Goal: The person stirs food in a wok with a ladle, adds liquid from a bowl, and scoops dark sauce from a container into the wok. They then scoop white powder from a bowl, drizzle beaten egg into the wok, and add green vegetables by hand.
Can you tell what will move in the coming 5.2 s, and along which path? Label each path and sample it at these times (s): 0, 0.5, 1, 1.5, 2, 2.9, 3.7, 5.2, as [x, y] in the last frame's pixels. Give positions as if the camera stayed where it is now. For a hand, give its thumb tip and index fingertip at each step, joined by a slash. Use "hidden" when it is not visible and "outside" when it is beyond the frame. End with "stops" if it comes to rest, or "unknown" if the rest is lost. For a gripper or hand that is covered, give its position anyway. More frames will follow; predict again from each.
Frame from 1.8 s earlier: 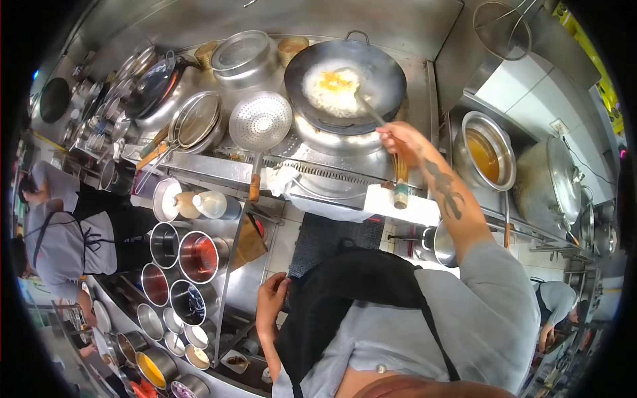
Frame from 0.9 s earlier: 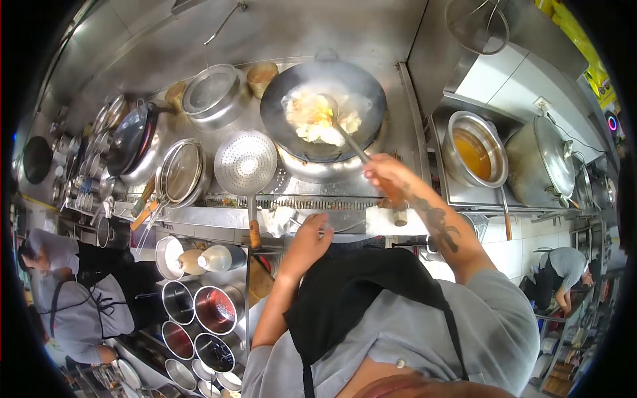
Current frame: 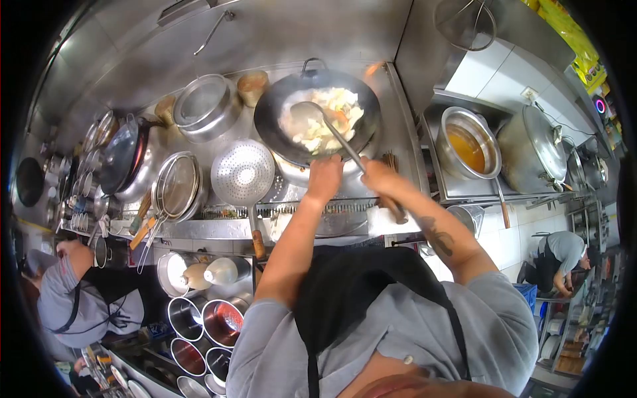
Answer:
long steel ladle with wooden handle: [345, 145] [350, 146] [359, 148] [365, 120] [402, 141] [203, 331] [203, 341] [206, 341]
left hand: [344, 166]/[339, 165] [343, 162]/[338, 163] [339, 165]/[335, 165] [341, 163]/[337, 162] [343, 164]/[340, 159] [318, 364]/[308, 368] [298, 377]/[293, 379] [300, 375]/[296, 377]
right hand: [368, 176]/[365, 163] [367, 166]/[366, 167] [373, 166]/[373, 169] [395, 161]/[391, 146] [419, 172]/[419, 155] [243, 335]/[231, 328] [230, 344]/[224, 340] [231, 344]/[228, 343]

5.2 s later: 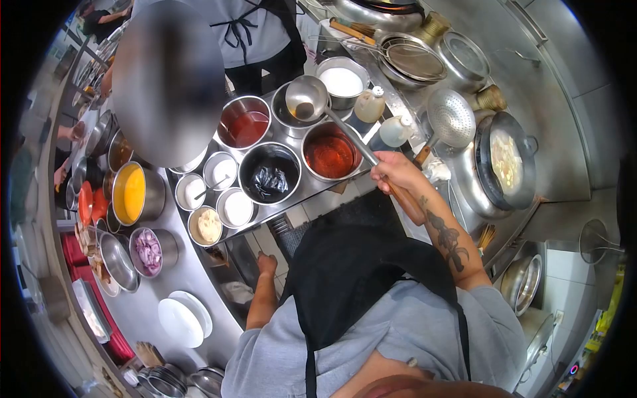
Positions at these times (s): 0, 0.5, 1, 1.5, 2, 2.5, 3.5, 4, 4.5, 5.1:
long steel ladle with wooden handle: [353, 138] [374, 124] [522, 168] [524, 194] [525, 198] [526, 201] [531, 205] [524, 201] [521, 205] [526, 210]
left hand: [270, 256]/[262, 252] [269, 255]/[262, 252] [284, 229]/[277, 228] [315, 243]/[312, 237] [332, 235]/[327, 232] [341, 215]/[334, 211] [340, 212]/[333, 210] [344, 214]/[337, 212] [338, 219]/[331, 216] [335, 227]/[329, 225]
right hand: [375, 171]/[367, 166] [406, 158]/[393, 150] [513, 200]/[512, 188] [516, 204]/[513, 203] [521, 217]/[519, 217] [525, 222]/[524, 219] [522, 222]/[523, 218] [516, 219]/[514, 217] [510, 220]/[510, 219] [518, 250]/[525, 236]

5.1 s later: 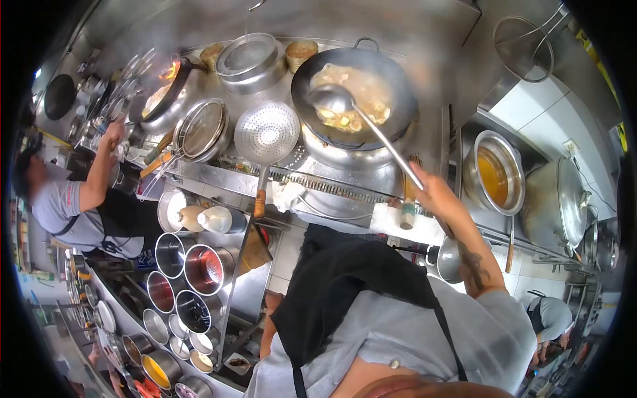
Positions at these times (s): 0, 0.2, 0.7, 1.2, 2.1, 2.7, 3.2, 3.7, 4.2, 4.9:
long steel ladle with wooden handle: [384, 141] [392, 156] [386, 132] [382, 131] [290, 127] [263, 53] [250, 57] [263, 103] [221, 169] [175, 198]
left hand: [280, 292]/[276, 294] [284, 292]/[279, 293] [288, 291]/[282, 290] [281, 289]/[276, 282] [165, 225]/[157, 218] [178, 295]/[170, 290] [171, 277]/[163, 272] [161, 246]/[153, 239] [177, 211]/[174, 209] [186, 205]/[187, 205]
right hand: [418, 191]/[414, 165] [423, 198]/[419, 176] [403, 164]/[401, 151] [397, 164]/[393, 151] [306, 163]/[306, 143] [268, 64]/[272, 64] [251, 54]/[253, 54] [280, 97]/[272, 106] [249, 166]/[239, 175] [192, 207]/[193, 200]

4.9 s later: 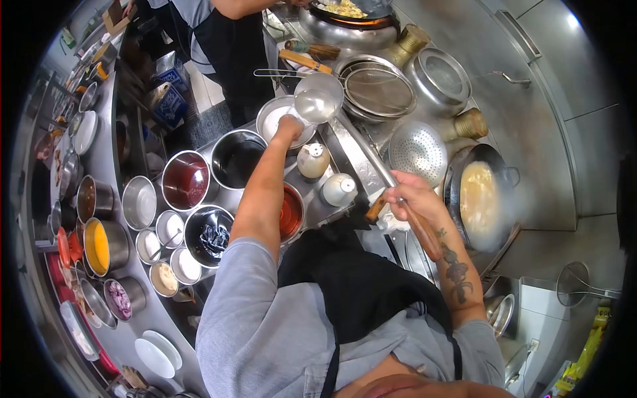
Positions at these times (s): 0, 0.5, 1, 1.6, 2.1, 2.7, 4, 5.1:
long steel ladle with wooden handle: [367, 151] [376, 159] [446, 213] [420, 198] [386, 176] [385, 182] [392, 190] [390, 190]
left hand: [299, 129]/[299, 129] [307, 125]/[306, 124] [299, 138]/[290, 123] [296, 141]/[290, 117] [298, 141]/[290, 118] [298, 141]/[289, 122] [324, 122]/[322, 118] [295, 138]/[288, 123]
right hand: [392, 191]/[381, 175] [407, 192]/[391, 185] [442, 255]/[442, 236] [426, 244]/[420, 230] [399, 217]/[391, 207] [396, 219]/[389, 211] [402, 220]/[394, 215] [401, 223]/[393, 217]

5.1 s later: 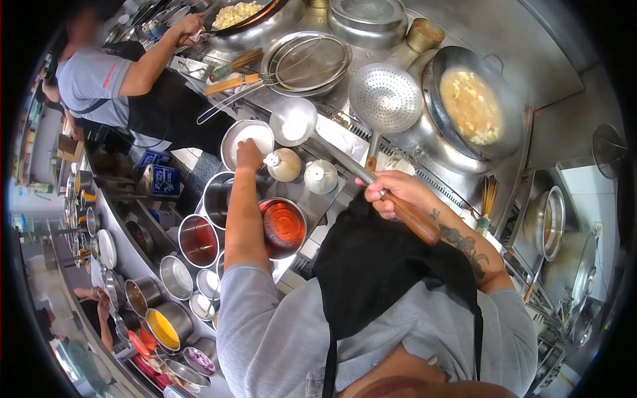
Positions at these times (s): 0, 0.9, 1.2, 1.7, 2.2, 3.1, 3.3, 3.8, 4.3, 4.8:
long steel ladle with wooden handle: [345, 161] [346, 159] [347, 159] [360, 166] [400, 174] [536, 168] [515, 156] [504, 146] [510, 157] [514, 165]
left hand: [263, 153]/[250, 144] [291, 126]/[291, 120] [292, 121]/[293, 116] [267, 147]/[261, 150] [326, 108]/[323, 102] [457, 121]/[450, 112] [444, 122]/[438, 114] [423, 118]/[417, 105] [411, 115]/[405, 101] [407, 120]/[401, 105]
right hand: [374, 187]/[364, 185] [370, 189]/[364, 185] [373, 188]/[358, 185] [379, 193]/[373, 192] [426, 203]/[409, 199] [536, 188]/[532, 186] [504, 176]/[505, 176] [503, 170]/[500, 171] [515, 181]/[512, 182] [521, 189]/[516, 186]

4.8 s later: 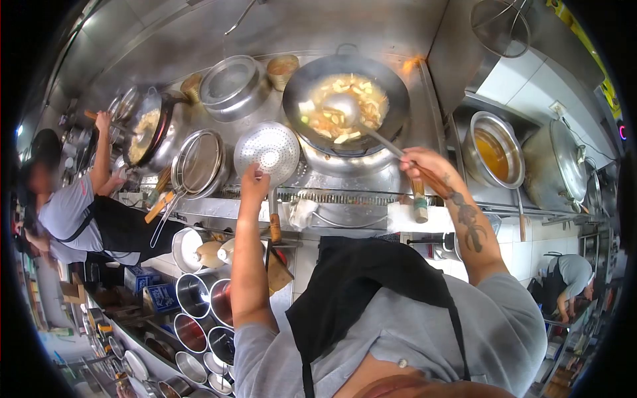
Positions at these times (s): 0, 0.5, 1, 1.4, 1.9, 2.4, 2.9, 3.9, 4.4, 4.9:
long steel ladle with wooden handle: [381, 140] [385, 141] [387, 128] [377, 133] [386, 139] [395, 120] [380, 126] [395, 121] [368, 123] [366, 129]
right hand: [404, 157]/[399, 158] [400, 158]/[401, 162] [396, 154]/[396, 152] [391, 150]/[389, 152] [398, 165]/[397, 165] [403, 146]/[406, 138] [387, 155]/[389, 157] [401, 152]/[404, 151] [370, 148]/[374, 151] [366, 158]/[371, 159]

